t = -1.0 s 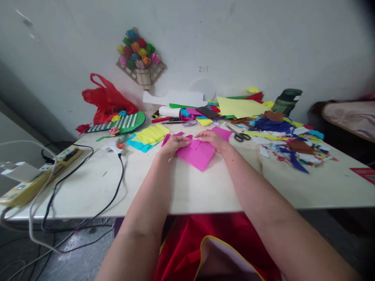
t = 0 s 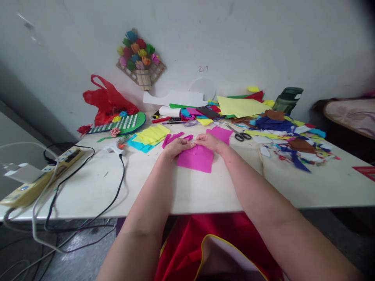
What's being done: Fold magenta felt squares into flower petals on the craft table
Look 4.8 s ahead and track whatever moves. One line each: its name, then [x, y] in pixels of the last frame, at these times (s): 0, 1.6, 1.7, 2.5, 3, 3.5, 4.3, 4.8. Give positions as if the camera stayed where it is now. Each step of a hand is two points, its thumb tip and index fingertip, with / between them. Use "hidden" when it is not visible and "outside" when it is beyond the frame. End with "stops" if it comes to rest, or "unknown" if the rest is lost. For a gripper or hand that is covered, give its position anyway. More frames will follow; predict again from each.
magenta square sheet: [196, 158] [195, 149] [194, 147] [194, 147] [194, 147] [192, 148] stops
left hand: [194, 145]/[192, 148] [193, 139]/[187, 144] [191, 136]/[185, 142] [188, 135]/[185, 142] [188, 137]/[186, 142] [184, 137]/[183, 140] [185, 137]/[184, 139] unknown
right hand: [194, 143]/[196, 144] [199, 130]/[197, 137] [197, 133]/[197, 136] [194, 140]/[195, 139] [196, 138]/[198, 139] [195, 138]/[192, 135] [197, 142]/[191, 141] [197, 143]/[191, 142]

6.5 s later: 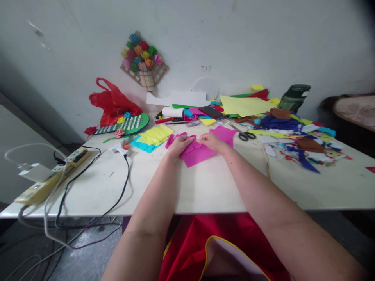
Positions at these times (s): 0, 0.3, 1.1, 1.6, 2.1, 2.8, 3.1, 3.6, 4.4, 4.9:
magenta square sheet: [197, 153] [197, 153] [197, 155] [197, 155] [197, 153] [197, 145] [197, 142] stops
right hand: [197, 141]/[203, 145] [198, 141]/[203, 144] [194, 147]/[204, 145] [194, 144]/[202, 145] [197, 141]/[204, 144] [199, 132]/[197, 136] [195, 138]/[195, 138] [192, 144]/[194, 139] [192, 147]/[194, 143] [196, 137]/[198, 139]

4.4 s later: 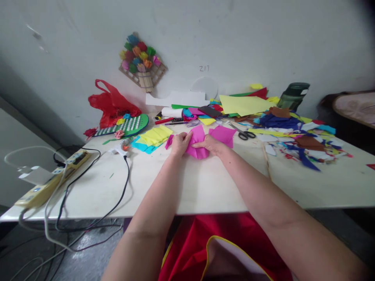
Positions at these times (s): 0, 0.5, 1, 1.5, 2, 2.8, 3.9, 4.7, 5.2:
magenta square sheet: [197, 142] [196, 140] [196, 142] [196, 143] [196, 145] [196, 145] [196, 147] [196, 149] [198, 150]
right hand: [192, 147]/[194, 143] [195, 137]/[198, 139] [196, 136]/[194, 134] [196, 136]/[193, 132] [199, 138]/[195, 136] [195, 140]/[195, 138] [197, 140]/[193, 138] [200, 143]/[191, 139] [195, 140]/[194, 143]

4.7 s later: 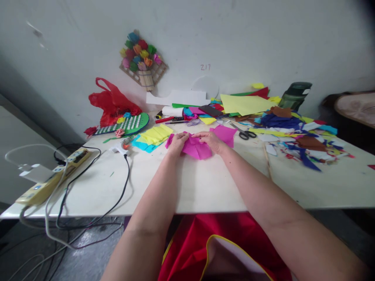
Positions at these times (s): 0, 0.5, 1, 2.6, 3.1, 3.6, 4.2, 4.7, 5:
magenta square sheet: [197, 148] [198, 150] [198, 147] [198, 149] [197, 141] [200, 144] [200, 144] [196, 134] [195, 137]
right hand: [200, 142]/[191, 138] [196, 139]/[194, 142] [201, 138]/[195, 136] [196, 141]/[196, 138] [201, 129]/[200, 135] [199, 134]/[202, 137] [205, 124]/[201, 132] [197, 134]/[202, 137] [196, 137]/[206, 139]

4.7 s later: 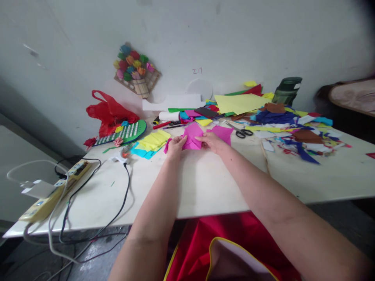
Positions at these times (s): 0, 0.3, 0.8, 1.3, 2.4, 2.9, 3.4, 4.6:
magenta square sheet: [193, 137] [192, 140] [193, 142] [193, 144] [195, 146] [195, 148] stops

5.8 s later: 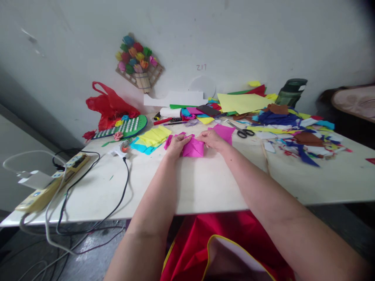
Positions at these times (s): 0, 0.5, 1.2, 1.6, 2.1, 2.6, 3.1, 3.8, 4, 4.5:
right hand: [194, 138]/[201, 142] [195, 138]/[201, 142] [195, 136]/[200, 141] [194, 136]/[202, 141] [194, 135]/[200, 141] [194, 137]/[203, 140] [194, 137]/[202, 140] [196, 142]/[197, 139] [196, 140]/[198, 140] [200, 145]/[199, 143]

